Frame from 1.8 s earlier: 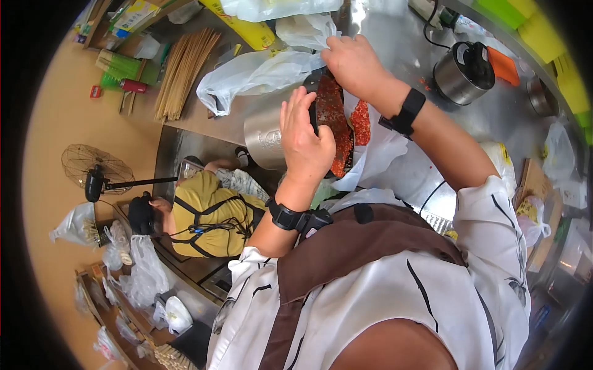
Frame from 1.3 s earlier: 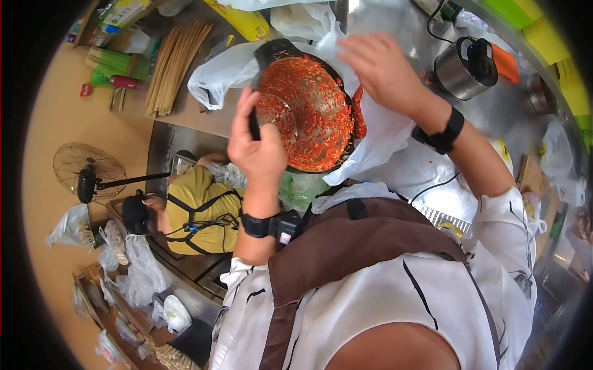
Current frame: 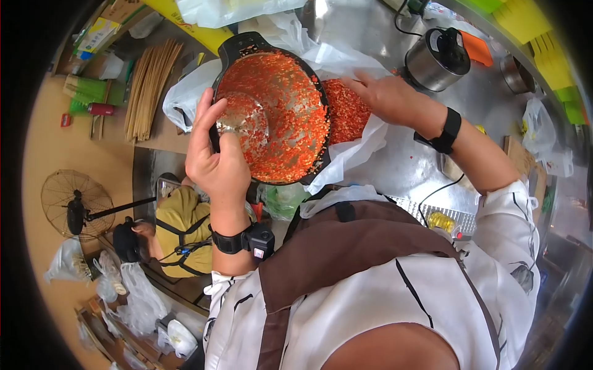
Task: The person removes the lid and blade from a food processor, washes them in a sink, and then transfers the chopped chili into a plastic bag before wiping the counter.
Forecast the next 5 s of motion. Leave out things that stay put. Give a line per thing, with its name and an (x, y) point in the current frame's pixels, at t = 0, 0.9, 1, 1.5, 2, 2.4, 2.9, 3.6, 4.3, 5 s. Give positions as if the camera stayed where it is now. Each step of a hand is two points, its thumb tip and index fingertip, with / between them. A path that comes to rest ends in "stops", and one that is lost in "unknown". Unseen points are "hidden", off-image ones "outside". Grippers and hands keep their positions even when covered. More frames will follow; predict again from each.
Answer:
steel food processor bowl with black rim: (269, 117) (318, 99) (320, 98) (318, 93) (290, 97) (275, 98) (269, 94) (250, 102) (257, 89) (263, 109)
translucent plastic bag with yellow label: (543, 134) (543, 134) (543, 134) (531, 123) (538, 107) (457, 94) (354, 138) (305, 76) (278, 120) (285, 99)
left hand: (220, 133)/(220, 100) (263, 97)/(255, 56) (271, 95)/(262, 58) (276, 94)/(261, 64) (247, 88)/(235, 70) (233, 86)/(226, 65) (234, 86)/(233, 63) (224, 82)/(226, 59) (227, 76)/(225, 59) (234, 72)/(233, 55)
right hand: (374, 98)/(349, 81) (526, 131)/(526, 124) (539, 134)/(539, 128) (521, 112)/(533, 116) (547, 108)/(543, 102) (491, 97)/(476, 83) (385, 116)/(360, 108) (288, 40)/(263, 44) (258, 139)/(247, 130) (270, 94)/(250, 86)

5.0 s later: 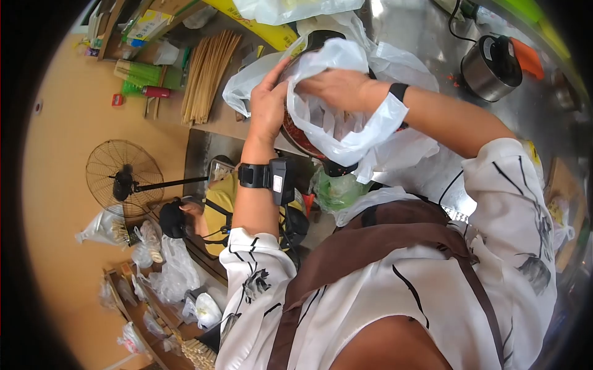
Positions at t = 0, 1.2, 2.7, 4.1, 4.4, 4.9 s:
steel food processor bowl with black rim: (320, 116) (321, 114) (337, 101) (347, 94) (348, 93) (339, 97)
translucent plastic bag with yellow label: (341, 106) (344, 72) (313, 111) (343, 116) (368, 118) (416, 129)
left hand: (292, 79)/(290, 61) (262, 67)/(288, 62) (303, 74)/(301, 59) (326, 69)/(318, 52) (328, 67)/(319, 52) (309, 68)/(301, 56)
right hand: (326, 100)/(307, 91) (316, 66)/(308, 59) (293, 105)/(290, 103) (345, 131)/(341, 124) (373, 130)/(365, 125) (396, 121)/(389, 110)

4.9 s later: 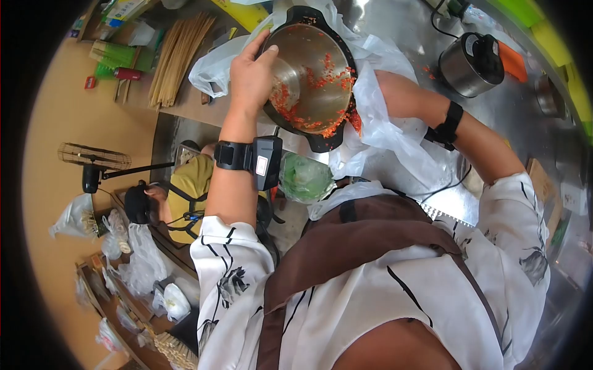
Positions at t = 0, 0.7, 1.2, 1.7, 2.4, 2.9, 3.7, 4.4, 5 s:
translucent plastic bag with yellow label: (385, 116) (315, 109) (322, 75) (304, 66) (279, 108) (298, 106) (348, 119) (350, 115) (356, 87)
left hand: (276, 47)/(270, 36) (281, 46)/(273, 33) (285, 46)/(279, 32) (266, 49)/(261, 38) (265, 56)/(261, 42) (282, 52)/(276, 38) (287, 44)/(275, 34) (295, 40)/(283, 30) (275, 47)/(264, 36)
right hand: (364, 107)/(357, 96) (309, 124)/(305, 118) (309, 61)/(300, 57) (307, 67)/(307, 68) (279, 115)/(278, 112) (297, 121)/(296, 115) (335, 121)/(327, 113) (337, 127)/(334, 118) (340, 76)/(341, 72)

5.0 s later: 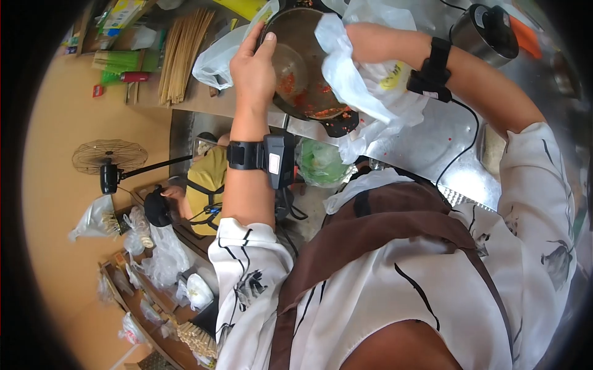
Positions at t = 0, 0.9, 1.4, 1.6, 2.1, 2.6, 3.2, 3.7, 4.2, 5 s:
steel food processor bowl with black rim: (308, 67) (308, 71) (311, 71) (307, 69) (312, 70) (311, 64) (300, 62) (295, 57) (310, 62) (308, 48)
translucent plastic bag with yellow label: (366, 69) (301, 79) (311, 91) (308, 64) (311, 78) (311, 94) (329, 82) (348, 87) (414, 60) (334, 86)
left hand: (272, 35)/(261, 25) (268, 50)/(260, 34) (267, 51)/(261, 36) (264, 50)/(257, 35) (279, 45)/(269, 29) (267, 49)/(260, 31) (272, 61)/(267, 29) (282, 46)/(276, 23) (267, 55)/(261, 31) (265, 59)/(257, 33)
right hand: (348, 58)/(349, 54) (304, 103)/(305, 100) (307, 117)/(308, 118) (317, 94)/(315, 92) (294, 90)/(299, 85) (332, 113)/(320, 107) (321, 105)/(303, 91) (359, 105)/(351, 101) (397, 76)/(385, 69) (334, 99)/(323, 96)

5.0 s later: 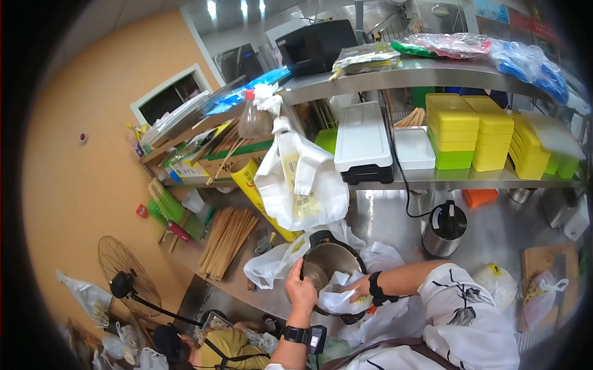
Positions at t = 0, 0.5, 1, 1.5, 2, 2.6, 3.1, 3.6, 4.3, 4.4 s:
steel food processor bowl with black rim: (329, 273) (325, 277) (327, 278) (327, 276) (335, 282) (329, 283) (335, 284) (328, 294) stops
translucent plastic bag with yellow label: (343, 294) (375, 286) (365, 272) (377, 272) (401, 269) (381, 287) (380, 299) (340, 282) (334, 298) (337, 302)
left hand: (305, 277)/(302, 260) (297, 280)/(292, 263) (298, 286)/(289, 268) (301, 279)/(294, 263) (308, 287)/(300, 270) (306, 286)/(296, 273) (314, 284)/(306, 270) (307, 292)/(299, 277) (302, 293)/(297, 277) (300, 294)/(294, 278)
right hand: (343, 303)/(335, 301) (367, 296)/(363, 292) (364, 286)/(361, 279) (371, 282)/(368, 281) (388, 265)/(382, 264) (376, 290)/(372, 287) (375, 308)/(373, 302) (333, 285)/(331, 277) (332, 311)/(328, 307) (332, 317)/(324, 315)

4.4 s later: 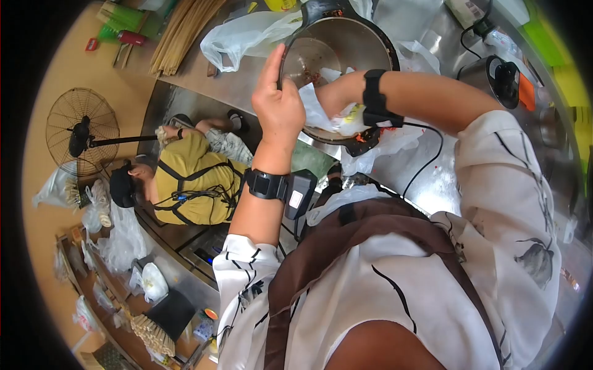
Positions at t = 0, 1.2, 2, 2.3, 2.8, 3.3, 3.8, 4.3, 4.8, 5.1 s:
steel food processor bowl with black rim: (334, 76) (333, 60) (312, 41) (311, 34) (301, 35) (282, 53) (300, 66) (312, 58) (325, 72) (325, 72)
translucent plastic bag with yellow label: (332, 102) (336, 82) (382, 93) (379, 84) (381, 83) (418, 74) (430, 71) (463, 87) (367, 177) (286, 173)
left hand: (284, 76)/(280, 47) (275, 62)/(282, 28) (269, 43)/(267, 13) (264, 35)/(262, 7) (252, 37)/(253, 10) (234, 64)/(217, 50) (252, 72)/(241, 59) (253, 52)/(253, 44) (216, 198)/(214, 191) (233, 233)/(230, 226)
right hand: (321, 123)/(308, 117) (319, 115)/(315, 110) (364, 110)/(355, 105) (362, 100)/(354, 97) (370, 90)/(364, 84) (419, 62)/(407, 48) (448, 53)/(438, 39) (491, 76)/(484, 62) (378, 151)/(364, 145) (279, 173)/(275, 162)

